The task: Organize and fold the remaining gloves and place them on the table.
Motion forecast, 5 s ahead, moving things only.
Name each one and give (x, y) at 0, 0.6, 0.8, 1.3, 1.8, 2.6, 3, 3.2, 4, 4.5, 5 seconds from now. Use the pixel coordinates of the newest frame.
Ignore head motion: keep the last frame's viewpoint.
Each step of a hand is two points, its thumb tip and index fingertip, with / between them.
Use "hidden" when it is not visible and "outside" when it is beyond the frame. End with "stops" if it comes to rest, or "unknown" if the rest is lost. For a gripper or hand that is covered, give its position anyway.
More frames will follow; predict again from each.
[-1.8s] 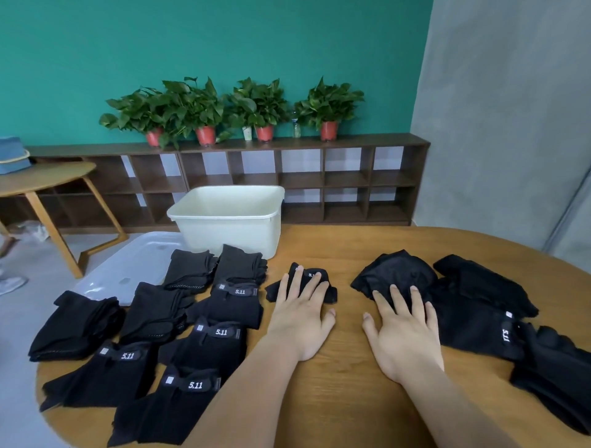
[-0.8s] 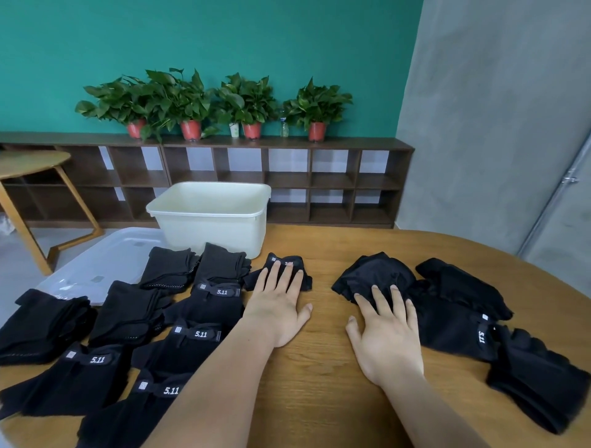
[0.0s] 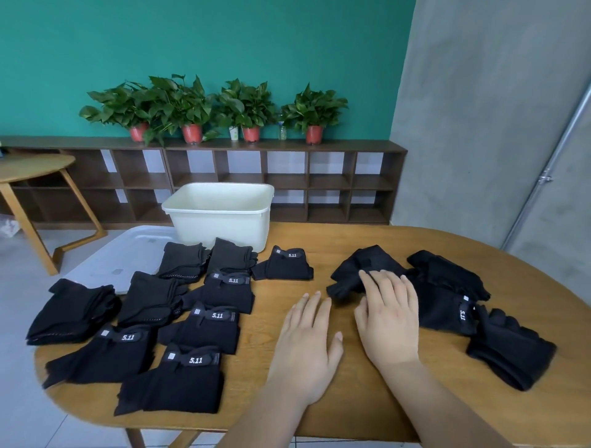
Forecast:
black fingerless glove: (351, 287) (340, 313) (338, 319) (337, 336) (337, 328) (329, 332) stops
black fingerless glove: (443, 308) (443, 308) (443, 308) (443, 308) (443, 308) (435, 313) (398, 296) (389, 322) (395, 342) (485, 344) (485, 344)
black fingerless glove: (511, 347) (511, 347) (511, 347) (511, 347) (511, 347) (511, 347) (511, 347) (511, 347) (511, 347) (513, 346) (387, 331)
left hand: (338, 327)/(329, 294) (325, 321)/(320, 304) (330, 318)/(320, 309) (319, 323)/(321, 305) (333, 336)/(336, 322) (338, 337)/(336, 326) (337, 337)/(336, 326) (333, 333)/(329, 325) (349, 365)/(345, 339) (352, 374)/(345, 333) (350, 374)/(344, 334)
right hand: (370, 299)/(368, 273) (366, 342)/(359, 318) (352, 341)/(350, 333) (357, 340)/(349, 326) (399, 333)/(405, 321) (408, 334)/(403, 325) (425, 268)/(422, 256) (426, 303)/(424, 291) (392, 353)/(388, 347) (499, 375)/(503, 357) (404, 369)/(389, 350)

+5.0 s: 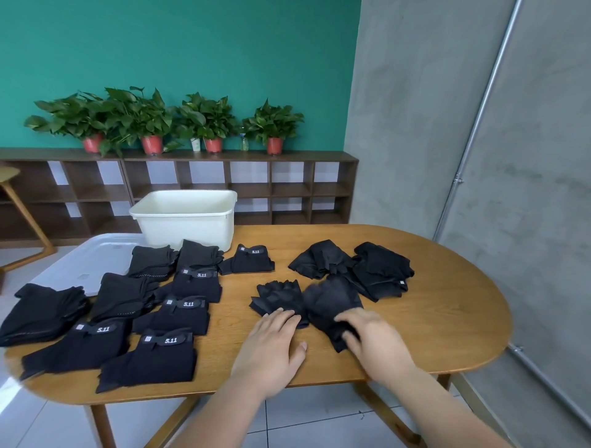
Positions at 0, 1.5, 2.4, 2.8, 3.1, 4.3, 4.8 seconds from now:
black fingerless glove: (280, 302) (280, 302) (280, 302) (265, 298) (264, 300) (279, 300) (282, 302)
black fingerless glove: (332, 301) (434, 311) stops
black fingerless glove: (344, 272) (346, 268) (321, 283) (325, 301) (328, 305) stops
left hand: (304, 336)/(300, 307) (305, 331)/(300, 304) (303, 332)/(298, 306) (296, 327)/(287, 308) (294, 327)/(277, 305) (302, 331)/(292, 303) (291, 331)/(285, 317)
right hand: (346, 329)/(335, 316) (334, 277)/(345, 266) (315, 297)/(321, 273) (324, 323)/(325, 318) (328, 328)/(326, 311) (321, 319)/(321, 299) (343, 317)/(362, 322)

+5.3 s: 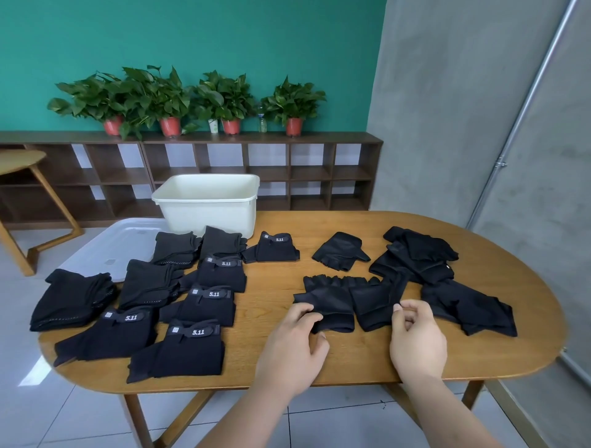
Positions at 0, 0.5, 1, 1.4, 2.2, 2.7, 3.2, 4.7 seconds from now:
black fingerless glove: (328, 302) (335, 304) (330, 308) (330, 308) (330, 308) (330, 308) (330, 308) (335, 314)
black fingerless glove: (377, 300) (385, 287) (334, 293) (349, 272) (340, 296) (337, 296) (334, 301) (335, 305)
right hand: (401, 307)/(402, 305) (392, 279)/(402, 264) (340, 320)/(336, 297) (366, 274)/(365, 263) (353, 338)/(342, 319) (340, 301)/(333, 298) (319, 292)/(321, 272) (353, 336)/(352, 307)

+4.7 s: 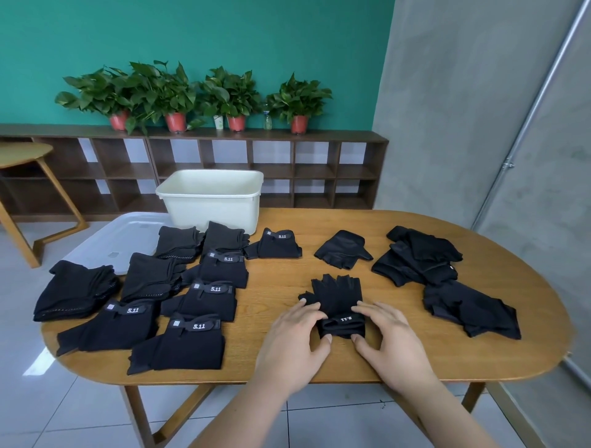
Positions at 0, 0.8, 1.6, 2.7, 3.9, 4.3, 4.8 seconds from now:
black fingerless glove: (336, 311) (337, 311) (337, 325) (332, 317) (293, 299) (289, 295) (283, 276)
black fingerless glove: (336, 303) (337, 305) (337, 319) (332, 311) (293, 294) (289, 291) (283, 272)
left hand: (330, 330)/(329, 309) (325, 322)/(324, 308) (323, 313)/(310, 331) (319, 315)/(318, 300) (278, 313)/(278, 296) (317, 313)/(301, 281) (313, 291)/(296, 264)
right hand: (354, 334)/(353, 305) (345, 336)/(350, 307) (355, 315)/(358, 327) (350, 314)/(345, 298) (313, 301)/(310, 280) (335, 288)/(326, 278) (331, 289)/(325, 284)

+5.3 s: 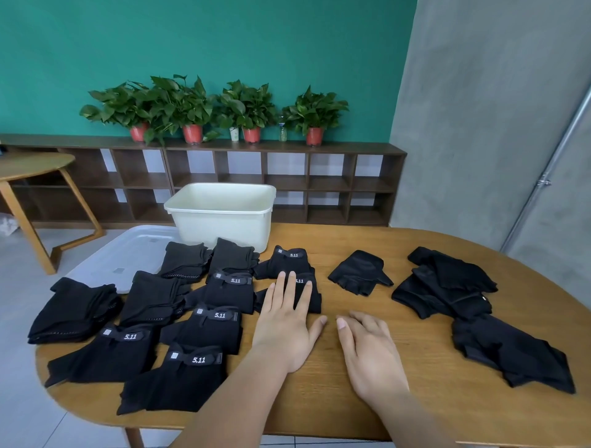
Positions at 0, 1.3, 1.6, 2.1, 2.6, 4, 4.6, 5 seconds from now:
black fingerless glove: (360, 272) (363, 273) (354, 287) (363, 320) (371, 333) stops
left hand: (325, 314)/(307, 279) (360, 340)/(352, 307) (348, 333)/(343, 304) (353, 336)/(347, 310) (371, 361)/(373, 341) (375, 360)/(375, 334) stops
right hand: (344, 321)/(341, 316) (368, 310)/(373, 284) (364, 315)/(355, 300) (378, 333)/(373, 329) (393, 356)/(384, 345) (423, 336)/(429, 309) (411, 333)/(411, 298) (435, 319)/(434, 318)

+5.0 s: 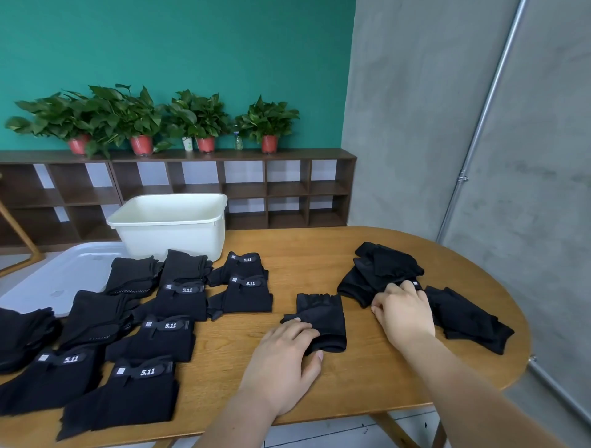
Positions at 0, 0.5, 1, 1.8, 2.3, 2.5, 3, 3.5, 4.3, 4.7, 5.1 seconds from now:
black fingerless glove: (319, 321) (319, 321) (319, 321) (306, 319) (305, 318) (303, 321) (304, 333) (294, 346) (294, 345) (299, 345) (302, 342)
black fingerless glove: (365, 284) (372, 271) (395, 238) (355, 329) (356, 331) (354, 333) (362, 336) (364, 352) (361, 358) (357, 352) (357, 347)
black fingerless glove: (391, 275) (391, 275) (391, 275) (391, 275) (393, 285) (387, 281) (394, 289) stops
left hand: (320, 348)/(320, 325) (320, 346)/(320, 323) (320, 346)/(319, 324) (325, 351)/(323, 321) (341, 372)/(346, 345) (341, 370)/(342, 330) (336, 374)/(321, 329) (329, 383)/(322, 342) (311, 367)/(308, 334) (299, 359)/(300, 344) (291, 363)/(289, 336)
right hand: (375, 304)/(375, 304) (373, 271)/(371, 270) (419, 217)/(415, 222) (359, 355)/(353, 342) (394, 310)/(394, 295) (388, 301)/(384, 284) (355, 356)/(350, 338) (341, 353)/(337, 322) (357, 351)/(353, 327) (364, 353)/(378, 341) (365, 353)/(393, 358)

